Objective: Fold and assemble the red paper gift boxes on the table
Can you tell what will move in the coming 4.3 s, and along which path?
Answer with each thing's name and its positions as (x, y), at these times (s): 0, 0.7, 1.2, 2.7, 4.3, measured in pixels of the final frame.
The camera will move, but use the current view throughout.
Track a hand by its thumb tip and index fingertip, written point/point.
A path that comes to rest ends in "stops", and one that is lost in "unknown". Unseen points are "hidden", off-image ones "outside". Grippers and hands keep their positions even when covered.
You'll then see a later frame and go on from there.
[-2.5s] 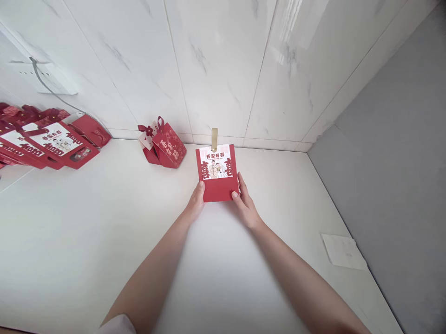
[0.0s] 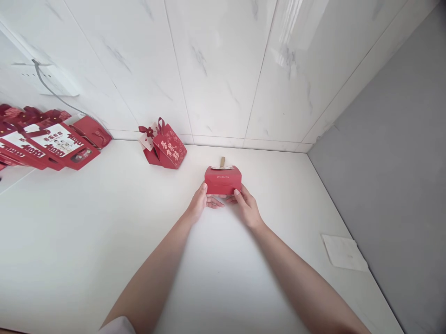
red gift box with white label and gold loop: (223, 181) (225, 175) (216, 190) (223, 205) (200, 222)
left hand: (204, 183)/(218, 181) (199, 182)/(213, 178) (199, 187)/(205, 177) (220, 195)/(220, 178) (203, 197)/(197, 199)
right hand: (237, 190)/(231, 181) (243, 192)/(238, 182) (229, 200)/(228, 190) (228, 194)/(227, 175) (229, 211)/(224, 207)

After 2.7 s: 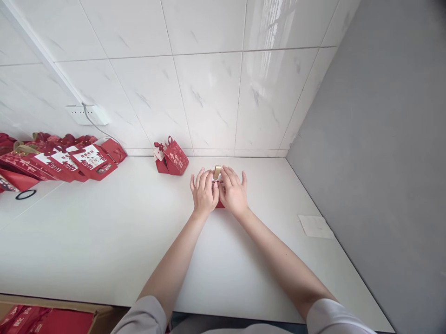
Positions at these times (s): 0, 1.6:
red gift box with white label and gold loop: (219, 191) (203, 200)
left hand: (216, 184)/(215, 173) (204, 180)/(200, 186)
right hand: (221, 183)/(220, 170) (224, 200)/(221, 199)

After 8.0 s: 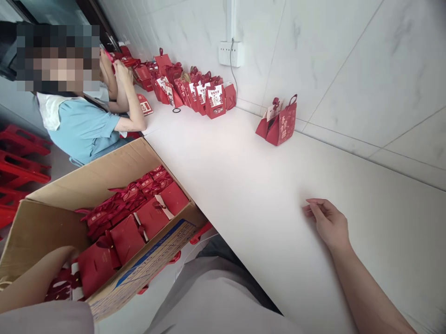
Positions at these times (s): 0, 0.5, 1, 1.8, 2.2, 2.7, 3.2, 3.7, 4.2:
red floral gift box with red loop: (283, 124) (283, 124) (283, 124) (283, 124) (286, 114) (277, 144) (308, 193) (317, 197) (321, 199)
right hand: (311, 204)/(307, 203) (309, 202)/(305, 201) (309, 198)/(303, 198) (303, 192)/(295, 189) (302, 191)/(293, 192) (311, 190)/(308, 186) (353, 185)/(348, 176) (353, 175)/(338, 177) (361, 172)/(345, 176)

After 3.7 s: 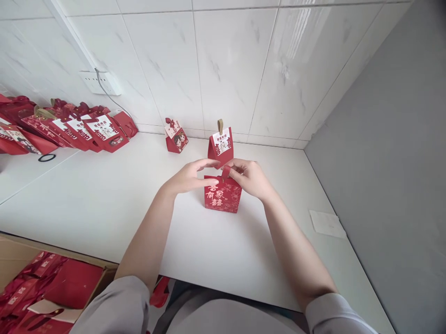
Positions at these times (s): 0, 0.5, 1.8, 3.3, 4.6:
red floral gift box with red loop: (222, 194) (226, 194) (229, 189) stops
left hand: (217, 182)/(220, 166) (228, 185)/(213, 183) (228, 177)/(231, 178) (235, 171)/(225, 176) (227, 177)/(228, 175)
right hand: (228, 170)/(224, 175) (232, 165)/(228, 172) (240, 174)/(226, 175) (246, 174)/(247, 184) (237, 174)/(236, 176)

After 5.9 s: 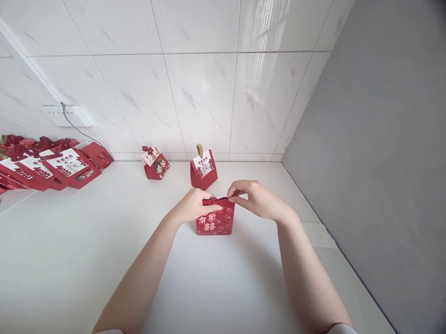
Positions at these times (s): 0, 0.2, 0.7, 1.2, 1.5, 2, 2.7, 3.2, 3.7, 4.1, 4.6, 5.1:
red floral gift box with red loop: (215, 216) (215, 216) (215, 218) (215, 217) (215, 217) (214, 216) (214, 216) (215, 211) (216, 191) (220, 187) stops
left hand: (222, 207)/(217, 210) (222, 208)/(219, 208) (221, 208)/(209, 212) (221, 209)/(220, 209) (221, 208)/(218, 210) (220, 208)/(215, 209) (219, 203)/(223, 195) (210, 190)/(212, 182) (197, 171)/(200, 169) (210, 186)/(210, 187) (210, 190)/(211, 188) (207, 189)/(208, 184)
right hand: (235, 198)/(231, 203) (238, 201)/(235, 204) (235, 195)/(229, 197) (238, 205)/(234, 206) (238, 205)/(236, 205) (240, 201)/(237, 199) (231, 204)/(225, 207) (233, 186)/(234, 195) (229, 181)/(223, 186) (230, 182)/(228, 181) (230, 188)/(226, 186) unknown

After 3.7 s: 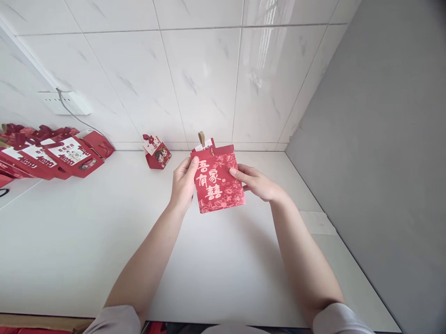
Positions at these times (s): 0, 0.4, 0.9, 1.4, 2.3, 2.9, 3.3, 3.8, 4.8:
red floral gift box with red loop: (218, 179) (222, 176) (222, 176) (221, 175) (219, 174) (218, 173) (220, 173) (226, 174) (223, 187)
left hand: (199, 158)/(202, 157) (211, 175)/(212, 176) (211, 178)/(213, 177) (209, 178)/(210, 173) (203, 177)/(227, 182) (211, 182)/(221, 176) (215, 183)/(217, 174) (212, 179)/(214, 176) (208, 174)/(211, 167)

